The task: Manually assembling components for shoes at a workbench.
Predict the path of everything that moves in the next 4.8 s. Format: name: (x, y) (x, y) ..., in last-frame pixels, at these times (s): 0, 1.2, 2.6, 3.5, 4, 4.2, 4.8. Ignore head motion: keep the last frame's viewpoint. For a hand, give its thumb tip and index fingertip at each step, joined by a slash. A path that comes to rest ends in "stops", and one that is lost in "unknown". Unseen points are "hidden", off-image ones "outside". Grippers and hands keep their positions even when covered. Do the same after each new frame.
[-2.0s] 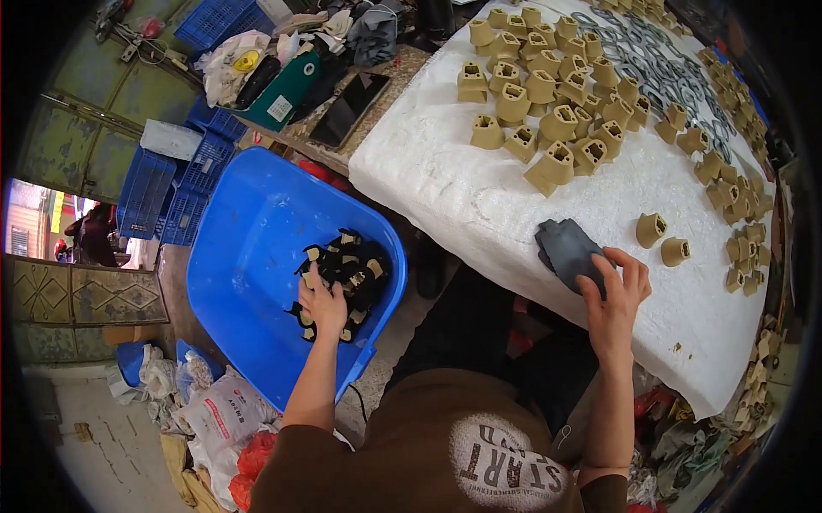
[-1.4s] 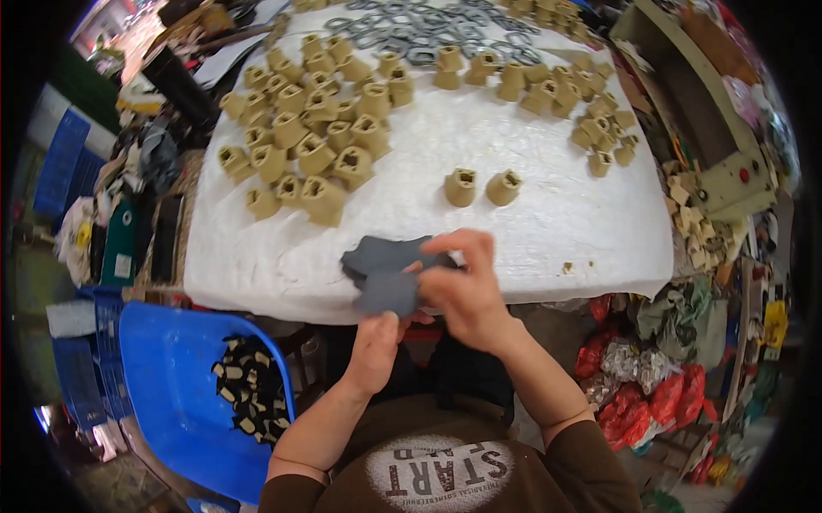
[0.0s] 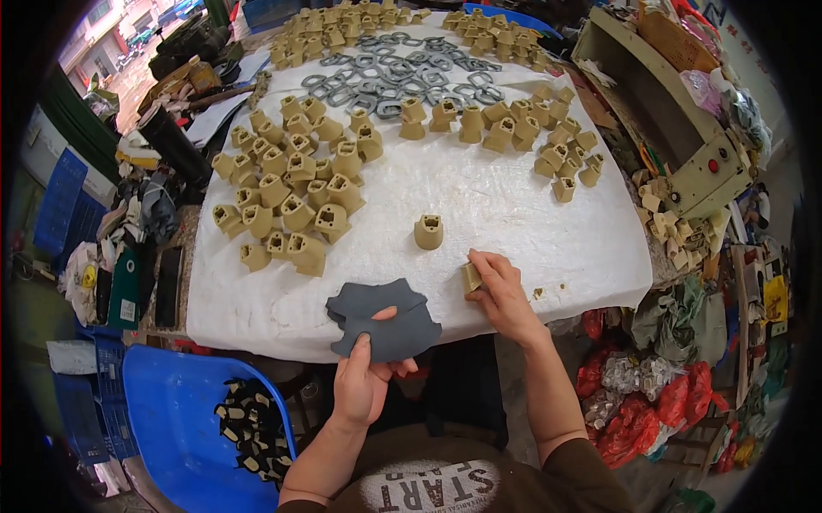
tan plastic shoe heel: (471, 278) (417, 368) (427, 370) (435, 372) (414, 373) (396, 358) (407, 370)
dark grey heel cover: (389, 335) (375, 362) (411, 362) (454, 372) (399, 373) (415, 347) (423, 362)
left hand: (360, 336)/(392, 312) (384, 360)/(406, 329) (418, 372)/(443, 364) (433, 382)/(423, 378) (415, 384)/(419, 354) (401, 372)/(403, 350) (418, 375)/(409, 356)
right hand: (472, 295)/(471, 254) (429, 379)/(426, 350) (433, 390)/(423, 359) (435, 390)/(429, 357) (436, 394)/(417, 368) (432, 431)/(424, 370) (432, 366)/(429, 363)

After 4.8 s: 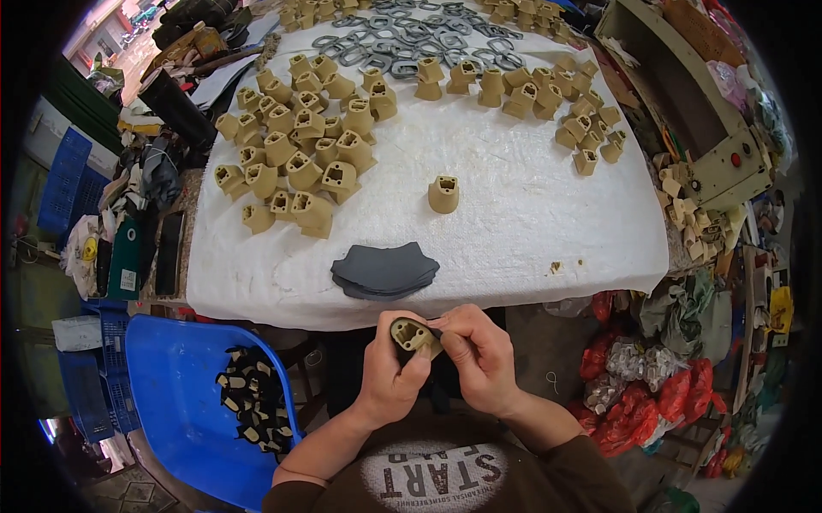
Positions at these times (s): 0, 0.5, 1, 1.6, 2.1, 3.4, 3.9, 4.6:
tan plastic shoe heel: (415, 340) (403, 320) (437, 364) (451, 385) (422, 364) (428, 340) (467, 355) (437, 339)
dark grey heel cover: (433, 332) (422, 320) (460, 354) (465, 360) (435, 358) (415, 328) (453, 352) (433, 327)
left hand: (427, 346)/(418, 324) (408, 330)/(404, 302) (432, 359)/(437, 305) (437, 366)/(439, 304) (404, 320)/(445, 306) (416, 332)/(427, 300) (457, 366)/(461, 321) (423, 324)/(434, 300)
right hand: (443, 337)/(439, 334) (438, 352)/(429, 321) (447, 371)/(427, 314) (432, 339)/(422, 317) (441, 361)/(427, 349) (434, 345)/(406, 303) (437, 311)/(428, 326) (434, 336)/(418, 305)

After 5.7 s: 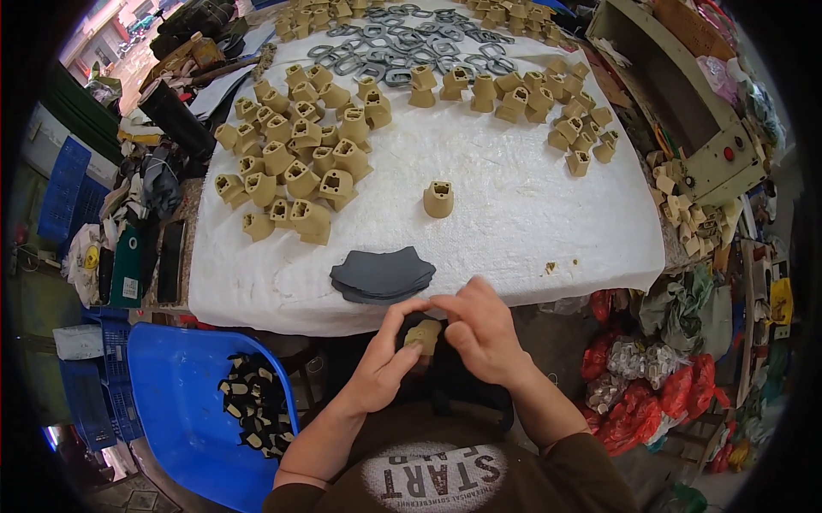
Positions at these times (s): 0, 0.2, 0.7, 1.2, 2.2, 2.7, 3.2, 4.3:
tan plastic shoe heel: (423, 339) (443, 357) (430, 336) (378, 340) (221, 386) stops
tan plastic shoe heel: (438, 199) (438, 199) (438, 199) (438, 199) (438, 199) (438, 199) (437, 195) (468, 318)
dark grey heel cover: (414, 323) (433, 343) (432, 318) (374, 323) (214, 393) stops
dark grey heel cover: (383, 271) (383, 271) (383, 271) (383, 271) (370, 266) (394, 268) (382, 282) (391, 300)
left hand: (420, 345)/(426, 302) (433, 363)/(444, 319) (421, 338)/(432, 309) (358, 333)/(370, 310) (382, 314)/(387, 296) (389, 313)/(387, 291) (361, 288)/(388, 270) (369, 311)/(395, 280)
right hand: (444, 323)/(433, 298) (440, 320)/(426, 330) (456, 317)/(413, 315) (413, 330)/(403, 304) (398, 265)/(399, 261) (430, 262)/(431, 254) (417, 208)/(436, 186) (456, 339)/(474, 283)

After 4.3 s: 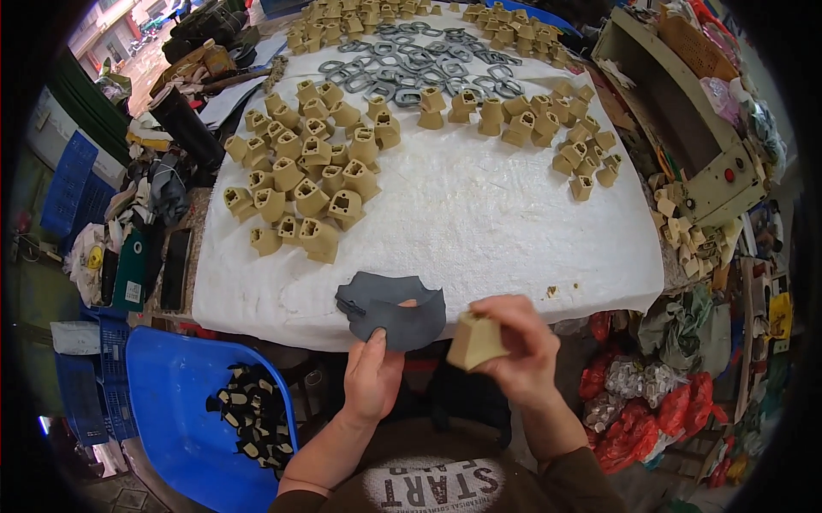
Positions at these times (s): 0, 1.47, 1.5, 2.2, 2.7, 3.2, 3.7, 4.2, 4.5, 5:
tan plastic shoe heel: (475, 341) (434, 338) (436, 338) (437, 364) (445, 353) (442, 361) (411, 347) (414, 345) (405, 336) (437, 358)
dark grey heel cover: (401, 321) (418, 330) (419, 330) (420, 354) (460, 352) (455, 358) (429, 332) (426, 337) (430, 344) (454, 350)
left hand: (378, 330)/(405, 301) (402, 350)/(412, 319) (406, 351)/(413, 319) (426, 361)/(454, 361) (425, 379)/(425, 345) (446, 380)/(437, 364) (414, 358)/(417, 329) (423, 356)/(418, 336) (413, 344)/(411, 322) (438, 361)/(443, 323)
right hand: (462, 361)/(482, 308) (436, 358)/(441, 328) (436, 359)/(440, 327) (433, 386)/(432, 351) (434, 378)/(441, 332) (434, 382)/(433, 345) (445, 382)/(457, 335) (440, 356)/(437, 345) (435, 369)/(423, 342) (450, 375)/(431, 325)

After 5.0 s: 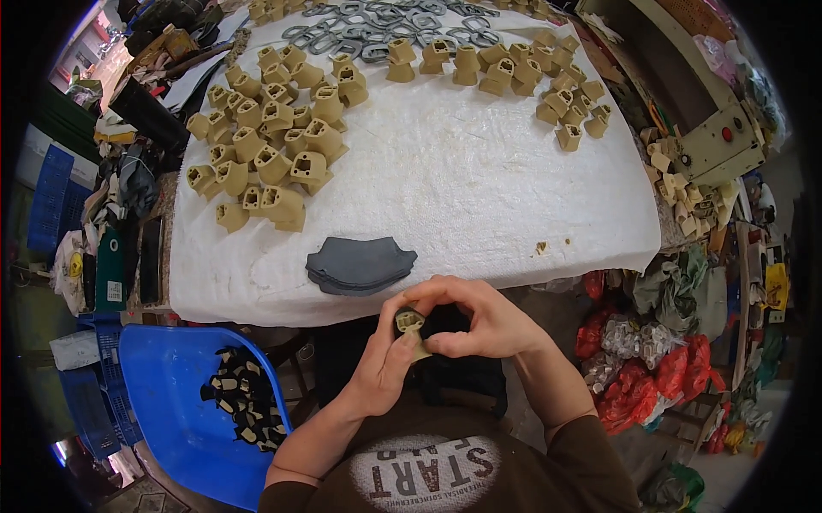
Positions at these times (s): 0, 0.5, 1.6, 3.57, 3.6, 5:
tan plastic shoe heel: (412, 328) (404, 327) (402, 333) (407, 318) (406, 318) (399, 341)
dark grey heel cover: (430, 318) (408, 311) (390, 321) (395, 306) (394, 305) (394, 324)
left hand: (412, 333)/(417, 288) (384, 301)/(432, 303) (394, 333)/(408, 299) (398, 325)/(390, 278) (401, 326)/(396, 281) (384, 328)/(394, 301)
right hand: (429, 346)/(404, 291) (423, 336)/(409, 315) (414, 346)/(387, 306) (425, 314)/(407, 272) (421, 319)/(403, 275) (404, 336)/(381, 306)

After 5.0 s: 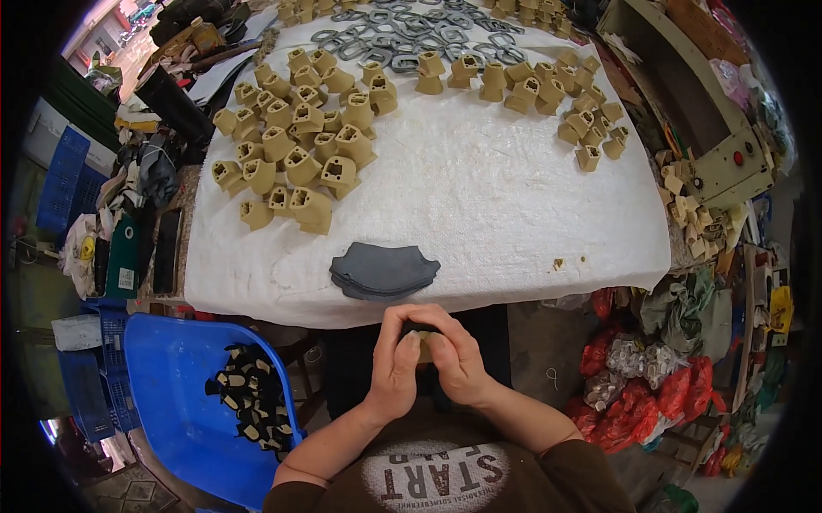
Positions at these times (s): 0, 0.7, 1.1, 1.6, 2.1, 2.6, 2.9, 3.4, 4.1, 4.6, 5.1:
tan plastic shoe heel: (423, 346) (236, 380) hidden hidden hidden hidden hidden hidden hidden hidden hidden
dark grey heel cover: (419, 330) (233, 372) hidden hidden hidden hidden hidden hidden hidden hidden hidden
dark grey heel cover: (384, 268) (384, 268) (374, 262) (430, 220) (364, 264) (379, 287) (377, 282) (391, 289) (395, 303) stops
tan plastic shoe heel: (381, 87) (381, 87) (381, 87) (381, 87) (381, 87) (383, 86) (418, 86) (444, 190) (485, 247) (487, 251) (470, 329)
tan plastic shoe heel: (384, 104) (384, 104) (384, 104) (384, 104) (384, 104) (384, 102) (402, 99) (431, 201) stops
left hand: (409, 332)/(419, 307) (245, 376)/(227, 367) (352, 315)/(352, 301) (374, 306)/(380, 287) (345, 265)/(376, 259) (361, 286)/(385, 271) (358, 281)/(383, 268) (371, 287)/(397, 273) (373, 302)/(403, 284) (380, 308)/(406, 291) (386, 314)/(402, 280)
right hand: (428, 342)/(406, 311) (405, 282)/(402, 264) (391, 266)/(394, 264) (444, 226)/(439, 230) (403, 229)/(402, 199) (388, 118)/(373, 85) (407, 104)/(421, 79) (439, 215)/(437, 180) (475, 262)/(488, 222) (491, 266)/(487, 226) (460, 349)/(486, 300)

